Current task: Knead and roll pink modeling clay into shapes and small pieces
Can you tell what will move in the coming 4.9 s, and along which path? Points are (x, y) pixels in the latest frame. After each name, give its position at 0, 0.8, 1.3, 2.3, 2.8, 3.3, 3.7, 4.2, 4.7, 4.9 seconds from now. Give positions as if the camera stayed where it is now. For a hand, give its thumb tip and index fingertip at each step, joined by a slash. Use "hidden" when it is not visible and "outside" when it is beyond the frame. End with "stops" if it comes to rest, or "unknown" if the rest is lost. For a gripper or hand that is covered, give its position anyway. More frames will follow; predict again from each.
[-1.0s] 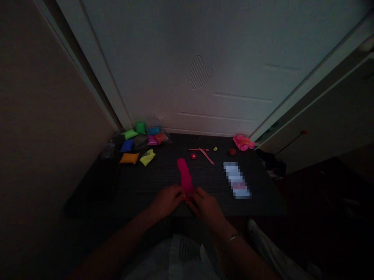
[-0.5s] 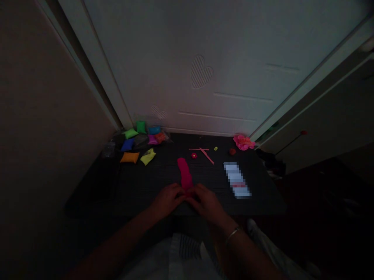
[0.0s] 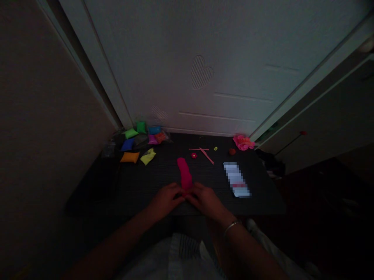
pink modeling clay: (186, 177) (185, 176) (186, 175) (186, 173) (186, 173) (186, 173) (186, 172) stops
left hand: (186, 198)/(187, 197) (184, 197)/(186, 194) (187, 193)/(186, 192) (185, 190)/(187, 187) (185, 190)/(186, 185) (186, 185)/(186, 183) (185, 185)/(186, 182) (183, 182)/(185, 179) stops
right hand: (187, 196)/(186, 196) (188, 195)/(188, 195) (189, 196)/(188, 192) (188, 191)/(186, 187) (188, 190)/(185, 185) (188, 188)/(187, 184) (187, 188)/(185, 179) (187, 182)/(184, 178) (187, 181)/(184, 176) (187, 181)/(185, 175)

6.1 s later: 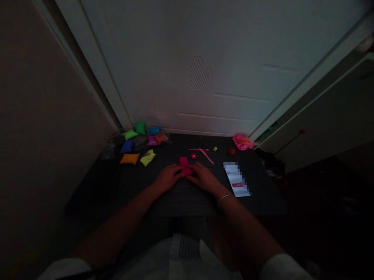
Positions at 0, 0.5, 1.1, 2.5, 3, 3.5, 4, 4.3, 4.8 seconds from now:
pink modeling clay: (186, 167) (187, 166) (187, 165) (189, 163) (189, 160) (188, 157) (182, 165) stops
left hand: (184, 174)/(186, 171) (185, 173)/(187, 167) (185, 169)/(187, 166) (185, 166)/(189, 159) (186, 161)/(188, 156) (186, 159)/(186, 153) (175, 163)/(179, 161) (176, 166)/(179, 160) (178, 166)/(179, 161)
right hand: (187, 177)/(185, 169) (187, 176)/(186, 168) (187, 172)/(186, 167) (187, 167)/(187, 162) (187, 165)/(188, 160) (187, 159)/(188, 162) (188, 170)/(185, 162) (189, 171)/(186, 162) (185, 169)/(184, 163)

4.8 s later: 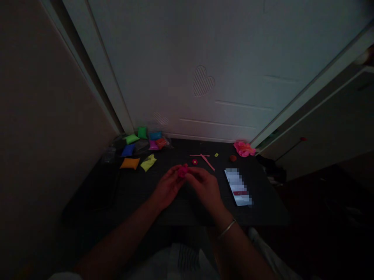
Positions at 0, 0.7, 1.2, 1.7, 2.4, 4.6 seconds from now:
pink modeling clay: (182, 171) (183, 177) (188, 177) (181, 174) (182, 164) hidden
left hand: (179, 172)/(180, 167) (180, 175)/(182, 168) (181, 176)/(182, 170) (177, 171)/(178, 167) (180, 160)/(181, 158) unknown
right hand: (187, 175)/(185, 169) (190, 171)/(186, 174) (183, 186)/(185, 167) (192, 175)/(189, 169) (188, 162)/(185, 159) (168, 186)/(169, 164)

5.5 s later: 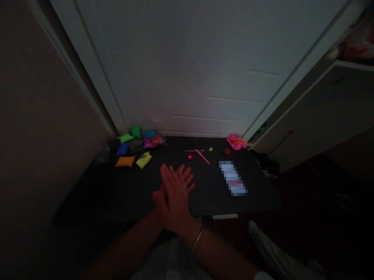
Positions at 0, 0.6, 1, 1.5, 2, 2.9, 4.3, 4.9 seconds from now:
pink modeling clay: hidden (171, 191) (182, 186) hidden hidden (186, 191) (167, 197) (185, 190)
left hand: (167, 171)/(179, 163) (167, 173)/(173, 185) (169, 176)/(185, 171) (174, 177)/(178, 167) (176, 180)/(182, 175) (166, 174)/(172, 166) (162, 175)/(170, 165) (159, 177)/(161, 164)

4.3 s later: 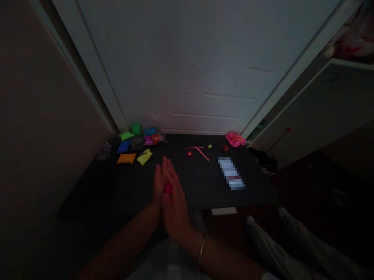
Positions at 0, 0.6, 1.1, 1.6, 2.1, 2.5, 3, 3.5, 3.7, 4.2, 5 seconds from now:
pink modeling clay: (168, 191) (186, 185) (186, 185) (186, 186) (186, 187) (186, 185) (186, 181) (187, 178) (189, 179) (190, 178) (192, 175)
left hand: (164, 170)/(171, 161) (161, 172)/(162, 160) (170, 185)/(169, 170) (169, 185)/(168, 170) (168, 185)/(167, 171) (168, 185)/(166, 172) (168, 185)/(166, 171) (167, 184)/(166, 171) (167, 181)/(165, 168) (192, 182)/(192, 169) (191, 176)/(191, 164)
right hand: (174, 184)/(169, 170) (182, 174)/(186, 159) (174, 172)/(179, 158) (173, 188)/(176, 174) (172, 189)/(177, 174) (172, 174)/(178, 162) (172, 169)/(179, 157) (173, 177)/(180, 161) (198, 169)/(202, 156) (193, 189)/(191, 174) (195, 184)/(194, 170)

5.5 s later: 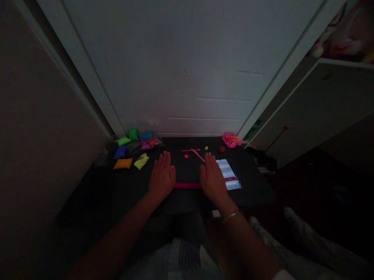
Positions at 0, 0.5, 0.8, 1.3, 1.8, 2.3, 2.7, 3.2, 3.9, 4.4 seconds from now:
pink modeling clay: (188, 185) hidden hidden hidden (187, 187) (186, 185) (178, 179) (178, 184) (178, 190) (179, 191)
left hand: (174, 169)/(171, 156) (182, 168)/(179, 157) (182, 177)/(179, 165) (182, 181)/(179, 168) (182, 179)/(178, 167) (175, 180)/(174, 167) (169, 183)/(171, 177) (173, 166)/(170, 157) (174, 181)/(172, 169) (173, 183)/(169, 171)
right hand: (200, 170)/(204, 157) (186, 169)/(189, 159) (187, 178)/(189, 167) (187, 182)/(190, 169) (189, 181)/(191, 169) (199, 181)/(201, 169) (188, 184)/(186, 175) (175, 168)/(177, 159) (178, 186)/(181, 173) (180, 190)/(185, 175)

